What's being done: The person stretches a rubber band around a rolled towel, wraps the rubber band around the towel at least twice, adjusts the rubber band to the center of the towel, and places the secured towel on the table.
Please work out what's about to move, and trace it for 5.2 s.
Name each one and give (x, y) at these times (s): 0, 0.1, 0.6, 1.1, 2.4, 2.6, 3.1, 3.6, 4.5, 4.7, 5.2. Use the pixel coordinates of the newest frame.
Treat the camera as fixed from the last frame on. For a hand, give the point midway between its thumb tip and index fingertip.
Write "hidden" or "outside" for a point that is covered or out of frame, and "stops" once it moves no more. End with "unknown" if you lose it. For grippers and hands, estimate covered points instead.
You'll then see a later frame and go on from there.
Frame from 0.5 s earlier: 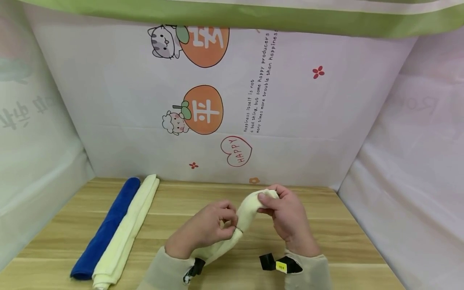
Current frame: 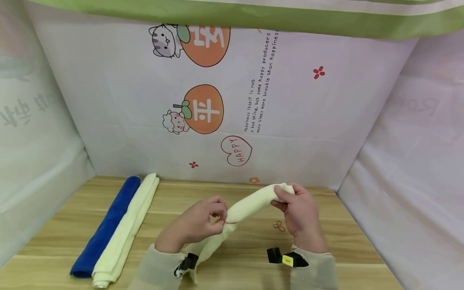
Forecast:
pale yellow rolled towel: (229, 223) (230, 221) (223, 210) (229, 210) (230, 214) (228, 212) (229, 215) (233, 218) (227, 212) (227, 213) (231, 202)
thin brown rubber band: (230, 222) (230, 221) (218, 211) (230, 212) (230, 217) (226, 212) (230, 215) (233, 224) (227, 213) (227, 213) (231, 202)
left hand: (228, 223) (234, 219) (233, 209) (237, 213) (238, 218) (235, 214) (236, 216) (235, 225) (232, 217) (230, 216) (195, 210)
right hand: (280, 188) (276, 189) (267, 192) (274, 191) (278, 188) (277, 188) (278, 188) (278, 188) (279, 191) (280, 192) (285, 189)

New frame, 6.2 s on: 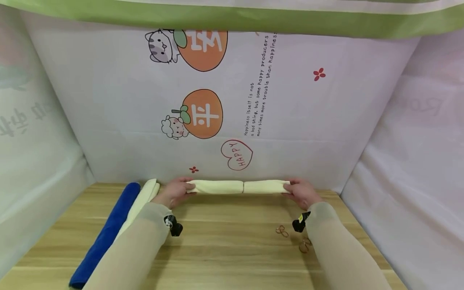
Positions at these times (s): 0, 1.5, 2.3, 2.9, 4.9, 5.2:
pale yellow rolled towel: (134, 214) (134, 214) (134, 214) (128, 229) (173, 256) (172, 256)
left hand: (199, 183) (199, 182) (180, 202) (149, 219) (216, 241) (215, 242)
right hand: (290, 183) (296, 178) (284, 194) (280, 198) (308, 244) (307, 244)

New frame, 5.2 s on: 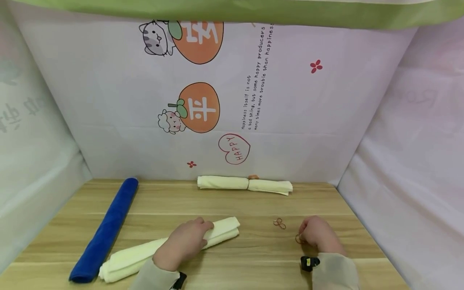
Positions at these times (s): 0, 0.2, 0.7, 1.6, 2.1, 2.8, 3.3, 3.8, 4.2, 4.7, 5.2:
thin brown rubber band: (298, 238) (300, 236) (290, 213) (283, 203) (281, 198) (282, 195) (279, 194) (287, 198) (284, 205) (278, 206) (276, 207)
right hand: (304, 236) (308, 232) (300, 212) (301, 198) (301, 194) (293, 191) (284, 195) (294, 192) (277, 199) (274, 205) (275, 199)

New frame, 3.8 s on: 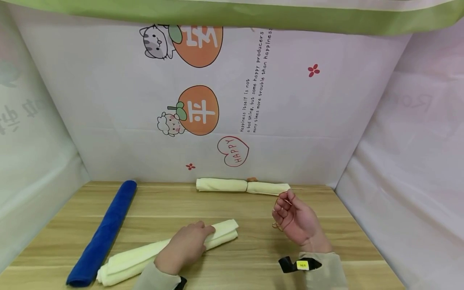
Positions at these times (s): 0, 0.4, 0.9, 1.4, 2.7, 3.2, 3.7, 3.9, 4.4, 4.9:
pale yellow rolled towel: (169, 251) (169, 252) (169, 251) (170, 252) (178, 242) (180, 242) (178, 248) (177, 248) (181, 238) (191, 243)
thin brown rubber band: (285, 200) (281, 207) (276, 208) (274, 209) (238, 227) (236, 226) (229, 233) (224, 234) (220, 224) (216, 236)
left hand: (215, 240) (215, 241) (214, 241) (215, 240) (222, 228) (228, 226) (235, 230) (225, 223) (201, 200) (208, 205)
right hand: (291, 194) (275, 201) (272, 207) (273, 201) (235, 225) (234, 225) (227, 229) (226, 231) (246, 244) outside

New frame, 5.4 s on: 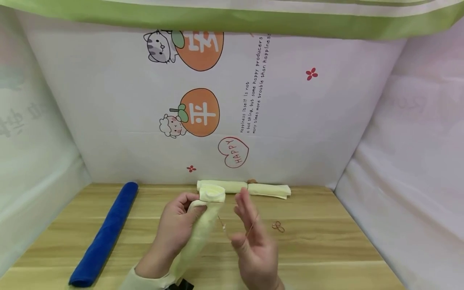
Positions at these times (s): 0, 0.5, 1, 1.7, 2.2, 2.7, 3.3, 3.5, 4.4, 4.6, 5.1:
pale yellow rolled towel: (193, 245) (181, 241) (177, 244) (183, 244) (184, 247) (180, 246) (177, 251) (187, 252) (199, 253) (198, 253) (200, 249)
thin brown rubber band: (228, 231) (225, 227) (230, 236) (220, 220) (231, 223) (226, 222) (226, 230) (227, 228) (228, 228) (228, 226) (232, 219)
left hand: (209, 203) (224, 217) (232, 229) (227, 219) (235, 222) (231, 223) (231, 226) (231, 223) (229, 227) (229, 223) (235, 214)
right hand: (243, 213) (235, 212) (228, 228) (240, 217) (237, 222) (236, 219) (233, 227) (235, 226) (235, 219) (236, 217) (239, 210)

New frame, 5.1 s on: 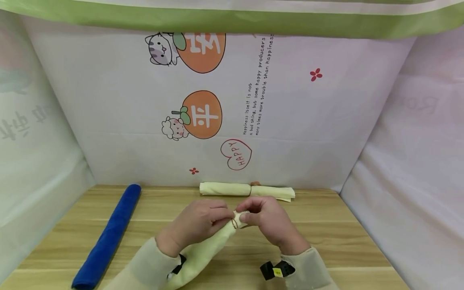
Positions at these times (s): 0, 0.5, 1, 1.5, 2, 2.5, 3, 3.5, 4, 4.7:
pale yellow rolled towel: (202, 255) (207, 251) (210, 253) (220, 248) (211, 240) (215, 240) (216, 242) (218, 241) (219, 243) (220, 232)
thin brown rubber band: (234, 223) (233, 224) (230, 220) (242, 211) (239, 210) (243, 211) (243, 214) (234, 222) (237, 217) (240, 209)
left hand: (237, 218) (229, 222) (231, 218) (244, 212) (241, 209) (247, 211) (242, 213) (236, 220) (234, 224) (241, 211)
right hand: (242, 214) (246, 212) (239, 218) (248, 204) (246, 204) (248, 202) (248, 203) (242, 197) (251, 198) (246, 194)

